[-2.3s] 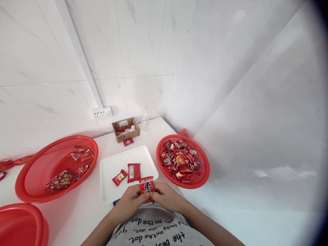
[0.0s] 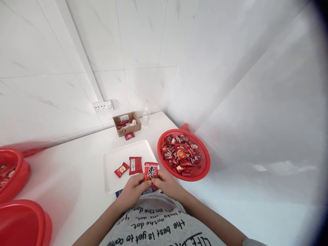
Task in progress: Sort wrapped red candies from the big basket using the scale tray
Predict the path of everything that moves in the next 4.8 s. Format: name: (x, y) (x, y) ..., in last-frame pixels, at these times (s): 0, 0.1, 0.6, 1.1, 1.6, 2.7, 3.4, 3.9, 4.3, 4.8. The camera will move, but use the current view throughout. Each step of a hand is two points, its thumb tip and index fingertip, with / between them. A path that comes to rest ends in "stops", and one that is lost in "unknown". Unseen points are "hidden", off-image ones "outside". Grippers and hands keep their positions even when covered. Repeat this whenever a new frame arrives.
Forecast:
red packet with black character: (151, 172) (151, 172) (152, 173) (150, 170) (150, 172) (150, 177) (155, 186) (152, 182) stops
left hand: (152, 181)/(152, 187) (152, 181)/(151, 187) (154, 181)/(153, 188) (150, 176)/(152, 182) (151, 175)/(152, 183) (153, 180)/(156, 184) (156, 192)/(159, 195) (155, 187)/(160, 187) (155, 186)/(159, 182) (153, 184)/(156, 184)
right hand: (153, 181)/(149, 184) (153, 181)/(148, 184) (152, 180)/(147, 182) (150, 179)/(149, 182) (151, 181)/(151, 187) (152, 177)/(151, 183) (148, 187)/(151, 193) (151, 179)/(150, 184) (151, 179)/(151, 184) (149, 181)/(148, 184)

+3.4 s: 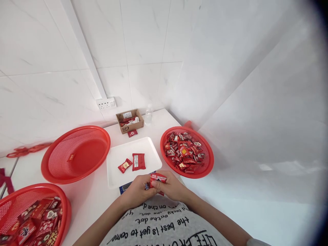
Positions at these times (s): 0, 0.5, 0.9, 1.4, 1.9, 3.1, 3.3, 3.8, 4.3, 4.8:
left hand: (159, 187)/(163, 190) (159, 182)/(163, 182) (158, 181)/(162, 178) (156, 179)/(159, 179) (155, 175)/(159, 173) (154, 174)/(148, 184) (153, 174)/(147, 185) (151, 171)/(148, 184) (157, 178)/(151, 185) (155, 174)/(151, 181)
right hand: (151, 182)/(155, 188) (154, 174)/(153, 179) (154, 174)/(154, 179) (153, 176)/(152, 179) (154, 173)/(156, 181) (149, 182)/(148, 184) (149, 183)/(151, 188) (150, 178)/(150, 184) (151, 179)/(156, 185) (153, 170)/(149, 180)

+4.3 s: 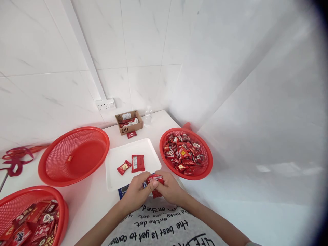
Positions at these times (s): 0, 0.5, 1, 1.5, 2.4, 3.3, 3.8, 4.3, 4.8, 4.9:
red packet with black character: (156, 184) (153, 181) (155, 173) (156, 176) (150, 166) (152, 169) (149, 178) stops
left hand: (157, 179)/(150, 186) (155, 175)/(150, 182) (158, 180)/(160, 186) (159, 182)/(160, 189) (153, 172)/(155, 180) (153, 172)/(157, 181) (150, 171)/(154, 177) (151, 173)/(154, 182) (153, 177)/(156, 177) (153, 178)/(156, 179)
right hand: (151, 180)/(155, 186) (153, 171)/(148, 182) (153, 173)/(152, 181) (152, 173)/(150, 176) (152, 170)/(151, 175) (150, 173)/(151, 183) (146, 183)/(146, 189) (151, 175)/(150, 183) (152, 175)/(149, 184) (151, 177)/(148, 186)

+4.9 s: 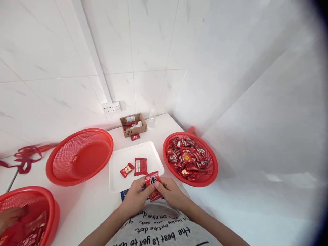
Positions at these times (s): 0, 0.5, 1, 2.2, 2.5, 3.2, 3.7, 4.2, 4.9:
red packet with black character: (153, 183) (161, 172) (176, 157) (173, 175) (154, 181) (118, 178) (111, 177) (141, 157) (141, 156)
left hand: (157, 184)/(160, 185) (154, 176)/(158, 183) (159, 165)/(155, 164) (163, 179)/(159, 186) (154, 184)/(151, 189) (136, 179)/(132, 187) (131, 178)/(135, 188) (129, 178)/(130, 168) (149, 177)/(152, 164)
right hand: (155, 183)/(151, 192) (159, 175)/(158, 182) (170, 168)/(162, 161) (158, 177)/(155, 183) (151, 177)/(149, 190) (133, 187)/(132, 196) (127, 187)/(124, 192) (158, 161)/(151, 155) (223, 149)/(224, 130)

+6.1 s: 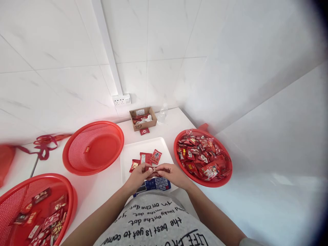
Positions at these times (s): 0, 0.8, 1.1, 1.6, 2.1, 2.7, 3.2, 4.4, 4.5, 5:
red packet with black character: (156, 156) (156, 156) (156, 156) (156, 156) (156, 156) (156, 156) hidden (150, 149) (151, 150) (153, 152)
dark red candy with white markings: (153, 171) (136, 145) (136, 145) (136, 145) (136, 145) (136, 145) (137, 145) hidden hidden (141, 150)
small red candy with white label: hidden hidden hidden hidden (176, 153) (154, 164) hidden hidden hidden (161, 160)
left hand: (154, 168)/(154, 168) (138, 171)/(140, 169) (136, 173)/(138, 167) (138, 176)/(140, 167) (136, 177)/(138, 169) (140, 176)/(142, 165) (146, 160)/(142, 146) unknown
right hand: (159, 172)/(155, 171) (184, 160)/(181, 153) (185, 160)/(179, 155) (188, 158)/(184, 154) (181, 153)/(178, 150) (155, 164)/(153, 155) (146, 156)/(146, 148) (147, 160)/(146, 149) (150, 159)/(150, 148) (172, 164)/(171, 154)

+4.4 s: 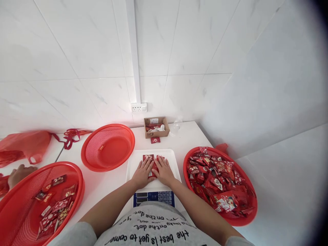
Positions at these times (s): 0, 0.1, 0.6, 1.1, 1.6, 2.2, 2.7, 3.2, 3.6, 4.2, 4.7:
red packet with black character: (158, 159) (159, 160) (161, 162) (161, 162) (161, 162) (161, 162) (161, 162) (161, 162) (161, 162) (168, 167) hidden
small red candy with yellow label: hidden hidden hidden (144, 172) hidden hidden hidden (118, 156) hidden hidden hidden
large red packet with white label: (153, 169) (154, 169) (155, 169) (154, 169) (154, 171) (147, 168) (147, 168) (148, 168) (136, 162) (120, 154) (120, 154)
dark red candy with white markings: hidden hidden (149, 158) (149, 158) (150, 159) (139, 156) (127, 155) (114, 154) stops
right hand: (153, 169)/(155, 158) (157, 169)/(158, 158) (179, 181)/(180, 169) (180, 179)/(180, 169) stops

